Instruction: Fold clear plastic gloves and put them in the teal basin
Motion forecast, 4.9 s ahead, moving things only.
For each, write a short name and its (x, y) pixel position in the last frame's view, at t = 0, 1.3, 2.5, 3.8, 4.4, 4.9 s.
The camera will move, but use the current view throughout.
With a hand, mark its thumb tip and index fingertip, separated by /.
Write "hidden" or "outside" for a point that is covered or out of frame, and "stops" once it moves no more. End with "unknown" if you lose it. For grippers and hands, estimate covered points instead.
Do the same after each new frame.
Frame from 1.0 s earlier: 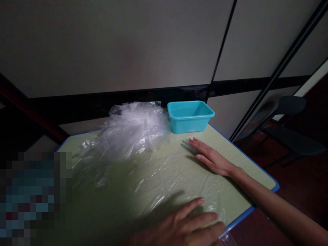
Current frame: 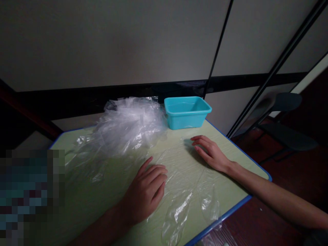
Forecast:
clear plastic glove: (184, 191) (182, 199) (162, 180) (161, 185) (167, 187) (166, 190)
left hand: (164, 181)/(170, 185) (170, 192)/(186, 174) (152, 161)/(177, 170) (153, 167)/(180, 175) (154, 175)/(196, 203) unknown
right hand: (196, 148)/(191, 148) (228, 225)/(203, 215) (169, 132)/(167, 131) (172, 160)/(169, 140) stops

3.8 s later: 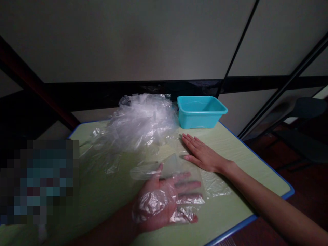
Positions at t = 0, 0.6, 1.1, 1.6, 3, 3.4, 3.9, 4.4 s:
clear plastic glove: (173, 183) (180, 186) (177, 189) (184, 180) (178, 184) (180, 186) (181, 186) (178, 188)
left hand: (167, 164)/(193, 176) (170, 172)/(213, 207) unknown

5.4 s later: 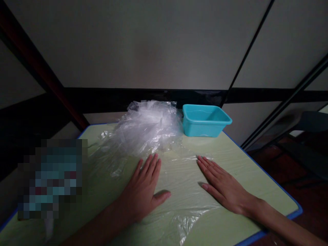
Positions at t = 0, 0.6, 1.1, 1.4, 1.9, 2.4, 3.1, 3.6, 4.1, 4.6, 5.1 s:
clear plastic glove: (182, 195) (182, 194) (182, 193) (186, 190) (193, 197) (180, 185) (185, 190) (186, 188) (182, 190) (174, 190) (174, 189)
left hand: (169, 192)/(162, 162) (178, 164)/(179, 149) (180, 161)/(177, 147) (181, 161)/(178, 147) (191, 179)/(194, 163) outside/(189, 210) outside/(194, 213) (176, 243)/(190, 206) outside/(186, 211) outside/(178, 224) outside/(176, 231)
right hand: (203, 186)/(197, 162) (188, 165)/(186, 144) (185, 171)/(181, 152) (204, 172)/(197, 153) (230, 205)/(213, 179) outside/(186, 204) outside/(185, 205) outside/(185, 203) outside/(186, 204) outside/(183, 206) outside/(181, 204)

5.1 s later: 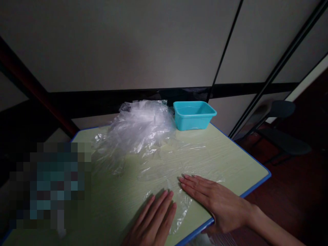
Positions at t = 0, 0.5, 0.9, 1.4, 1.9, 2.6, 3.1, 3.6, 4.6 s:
clear plastic glove: (173, 176) (175, 175) (176, 178) (176, 179) (178, 174) (179, 169) (181, 168) (181, 169) (178, 175)
left hand: (173, 238)/(178, 207) (164, 224)/(180, 210) (167, 228)/(181, 212) (175, 233)/(176, 226) (168, 215)/(176, 216) (176, 206)/(181, 183) (176, 209)/(178, 181) (177, 195)/(176, 174) (158, 204)/(163, 181)
right hand: (206, 234)/(180, 186) (203, 233)/(181, 186) (219, 228)/(200, 178) (198, 216)/(191, 206) (188, 216)/(184, 210) (193, 187)/(183, 172) (185, 217)/(177, 182) (185, 227)/(178, 183) (211, 209)/(200, 188)

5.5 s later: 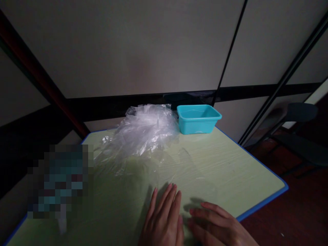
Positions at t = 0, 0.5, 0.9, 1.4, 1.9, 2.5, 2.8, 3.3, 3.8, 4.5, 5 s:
clear plastic glove: (179, 186) (172, 191) (176, 193) (182, 195) (181, 196) (175, 196) (174, 195) (173, 195) (172, 192) stops
left hand: (172, 216)/(181, 194) (174, 216)/(185, 190) (186, 229)/(195, 204) (195, 229)/(202, 219) (191, 231)/(199, 223) (188, 229)/(198, 221) outside/(204, 219) (202, 239)/(205, 229) (201, 239)/(203, 225) (200, 236)/(197, 218) (192, 222)/(196, 220)
right hand: outside/(187, 228) (204, 244)/(191, 230) (208, 215)/(197, 205) (204, 168)/(207, 164) (205, 164)/(203, 163) (174, 166)/(174, 160) (180, 173)/(178, 172) (170, 173)/(168, 172) (179, 152)/(177, 156) (170, 164)/(163, 158) (161, 180)/(148, 168)

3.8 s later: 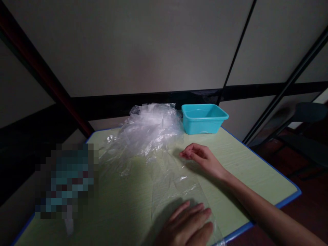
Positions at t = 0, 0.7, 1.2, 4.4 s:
left hand: (212, 245)/(213, 229) (210, 241)/(205, 222) (200, 226)/(204, 224) (198, 220)/(204, 213)
right hand: (186, 153)/(184, 157) (176, 164)/(168, 158) (168, 182)/(154, 169) (160, 149)/(161, 142)

